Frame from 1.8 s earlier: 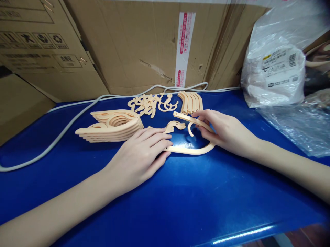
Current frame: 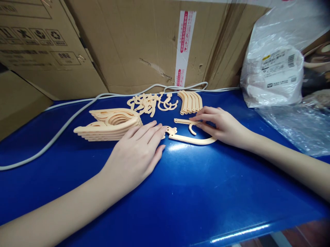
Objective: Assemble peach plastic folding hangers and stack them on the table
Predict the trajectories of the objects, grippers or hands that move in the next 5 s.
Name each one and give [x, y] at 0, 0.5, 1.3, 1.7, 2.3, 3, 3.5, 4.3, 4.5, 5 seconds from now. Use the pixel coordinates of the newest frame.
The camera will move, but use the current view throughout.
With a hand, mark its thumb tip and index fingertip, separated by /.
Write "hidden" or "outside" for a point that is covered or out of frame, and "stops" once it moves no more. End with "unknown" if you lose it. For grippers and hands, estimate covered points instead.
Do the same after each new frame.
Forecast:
peach curved hanger extension arm: hidden hidden [160, 133] [167, 141] [171, 152] [169, 157] [168, 158] stops
peach curved hanger extension arm: [165, 130] [162, 132] [158, 137] stops
left hand: [164, 145]/[166, 129] [163, 142]/[164, 136] [162, 137]/[158, 134] [166, 144]/[165, 142] [167, 155]/[166, 161] [176, 160]/[161, 161] [173, 159]/[158, 162] [173, 157]/[158, 161] [173, 157]/[157, 162] [171, 156]/[157, 160]
right hand: [197, 124]/[189, 123] [185, 145]/[182, 135] [186, 152]/[187, 147] [187, 153]/[185, 148] [186, 157]/[183, 151] [187, 159]/[192, 158] [187, 160]/[194, 162] [187, 159]/[194, 160] [186, 159]/[195, 160] [186, 159]/[189, 156]

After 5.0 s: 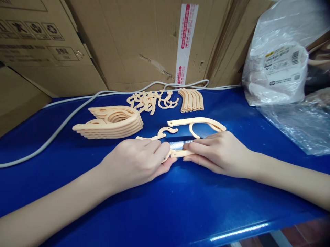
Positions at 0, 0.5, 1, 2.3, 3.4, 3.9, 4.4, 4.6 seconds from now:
peach folding hanger body with hook: [203, 132] [203, 134] [202, 133] [202, 137] [201, 141] stops
peach curved hanger extension arm: [167, 157] [167, 158] [167, 160] [162, 156] [171, 134] [181, 146] stops
left hand: [172, 154]/[157, 158] [172, 155]/[158, 160] [174, 155]/[158, 163] [170, 152]/[154, 158] [164, 156]/[170, 160] [164, 156]/[175, 156] [175, 168]/[174, 157] [176, 168]/[175, 156]
right hand: [187, 157]/[190, 155] [188, 158]/[194, 161] [188, 158]/[193, 158] [199, 130]/[193, 131] [202, 125]/[190, 124] stops

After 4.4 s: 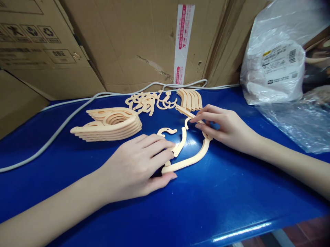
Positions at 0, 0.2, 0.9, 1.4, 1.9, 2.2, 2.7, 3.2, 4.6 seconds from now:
peach folding hanger body with hook: [199, 141] [199, 142] [199, 141] [199, 142] [199, 144] [197, 148] [194, 151] [192, 154] [190, 160]
peach curved hanger extension arm: [179, 148] [179, 148] [187, 155] [182, 159] [181, 158] [182, 157] hidden hidden hidden
peach curved hanger extension arm: [159, 133] [159, 133] [159, 133] [159, 133] [159, 133] [159, 133] [159, 133] [159, 133] [152, 134]
left hand: [174, 169]/[172, 158] [174, 169]/[173, 157] [173, 169]/[178, 167] [173, 168]/[179, 168] [170, 166]/[178, 168] [168, 163]/[178, 165] [167, 162]/[178, 164] [172, 168]/[182, 167] [171, 171]/[183, 173]
right hand: [199, 126]/[189, 123] [199, 126]/[190, 123] [199, 126]/[190, 124] [199, 127]/[189, 124] [199, 132]/[187, 131] [198, 138]/[188, 141] [197, 144]/[187, 147] [196, 148]/[185, 150] [167, 129]/[166, 123]

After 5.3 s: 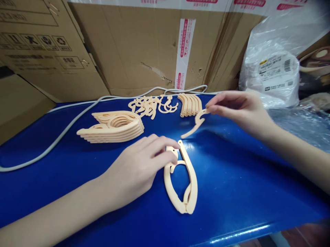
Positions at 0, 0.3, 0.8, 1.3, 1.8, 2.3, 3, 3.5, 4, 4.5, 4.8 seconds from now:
peach folding hanger body with hook: [181, 178] [181, 177] [160, 155] [156, 153] [162, 157] [167, 151] [170, 146] [170, 145] [171, 147] stops
peach curved hanger extension arm: [172, 158] [172, 158] [166, 141] [164, 139] [165, 140] [167, 139] hidden hidden hidden hidden hidden
peach curved hanger extension arm: [197, 123] [222, 118] [201, 145] [202, 140] [198, 136] [197, 136] [197, 140] [198, 142] [198, 146] [199, 151] [201, 152]
left hand: [160, 155]/[173, 165] [177, 167]/[166, 151] [159, 146]/[159, 146] [155, 143]/[158, 142] [174, 163]/[175, 149] [173, 160]/[174, 159] [173, 156]/[176, 153] [174, 158]/[174, 157] [175, 159]/[175, 160] stops
right hand: [208, 109]/[208, 109] [216, 96]/[213, 98] [191, 154]/[184, 145] [193, 145]/[184, 144] [195, 141]/[184, 136] [194, 140]/[182, 133] [193, 144]/[190, 150] [189, 149]/[191, 151] [194, 152]/[192, 152] [194, 153]/[190, 146] [193, 155]/[188, 148]

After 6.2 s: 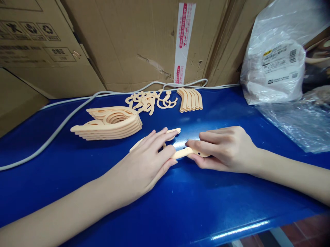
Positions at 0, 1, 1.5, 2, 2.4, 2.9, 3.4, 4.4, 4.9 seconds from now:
peach folding hanger body with hook: [168, 148] [157, 153] [156, 150] [156, 150] [155, 154] [154, 156] [157, 154] [163, 152] [169, 152]
peach curved hanger extension arm: hidden [167, 130] [164, 127] [163, 126] [164, 126] [165, 126] [168, 132] [170, 137] [165, 131]
peach curved hanger extension arm: [202, 154] [205, 162] [201, 147] [196, 138] [180, 152] [168, 172] [170, 165] [170, 155] [179, 145]
left hand: [173, 160]/[175, 159] [165, 147]/[167, 137] [163, 143]/[166, 136] [162, 144]/[166, 138] [162, 143]/[166, 138] [163, 143]/[167, 136] [165, 149]/[168, 140] [164, 144]/[173, 141] [153, 143]/[172, 136]
right hand: [191, 154]/[191, 148] [193, 187]/[196, 160] [191, 169]/[187, 144] [189, 161]/[189, 145] [190, 186]/[177, 162] [189, 195]/[169, 176] [189, 172]/[174, 164] [186, 153]/[176, 151] [189, 144]/[183, 141]

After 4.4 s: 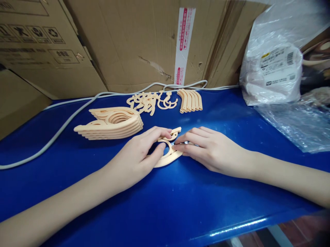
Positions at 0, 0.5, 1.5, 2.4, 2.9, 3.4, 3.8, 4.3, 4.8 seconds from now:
peach folding hanger body with hook: [164, 151] [170, 151] [178, 147] [176, 137] [119, 102] [112, 110] [113, 113] stops
peach curved hanger extension arm: [171, 136] [167, 131] [164, 153] [161, 145] [97, 109] [91, 117] [94, 119] stops
peach curved hanger extension arm: [171, 154] [180, 144] [166, 140] [127, 113] [100, 95] [96, 104] [97, 107] stops
left hand: [166, 143]/[174, 140] [155, 142]/[173, 135] [172, 161]/[173, 129] [168, 150]/[169, 119] [109, 116]/[112, 86] [98, 120]/[104, 96] [101, 122]/[106, 100] [103, 122]/[107, 101] [104, 121]/[107, 101]
right hand: [187, 152]/[177, 150] [190, 143]/[184, 140] [187, 154]/[180, 124] [194, 130]/[198, 143] [189, 149]/[178, 132] [188, 151]/[177, 133] unknown

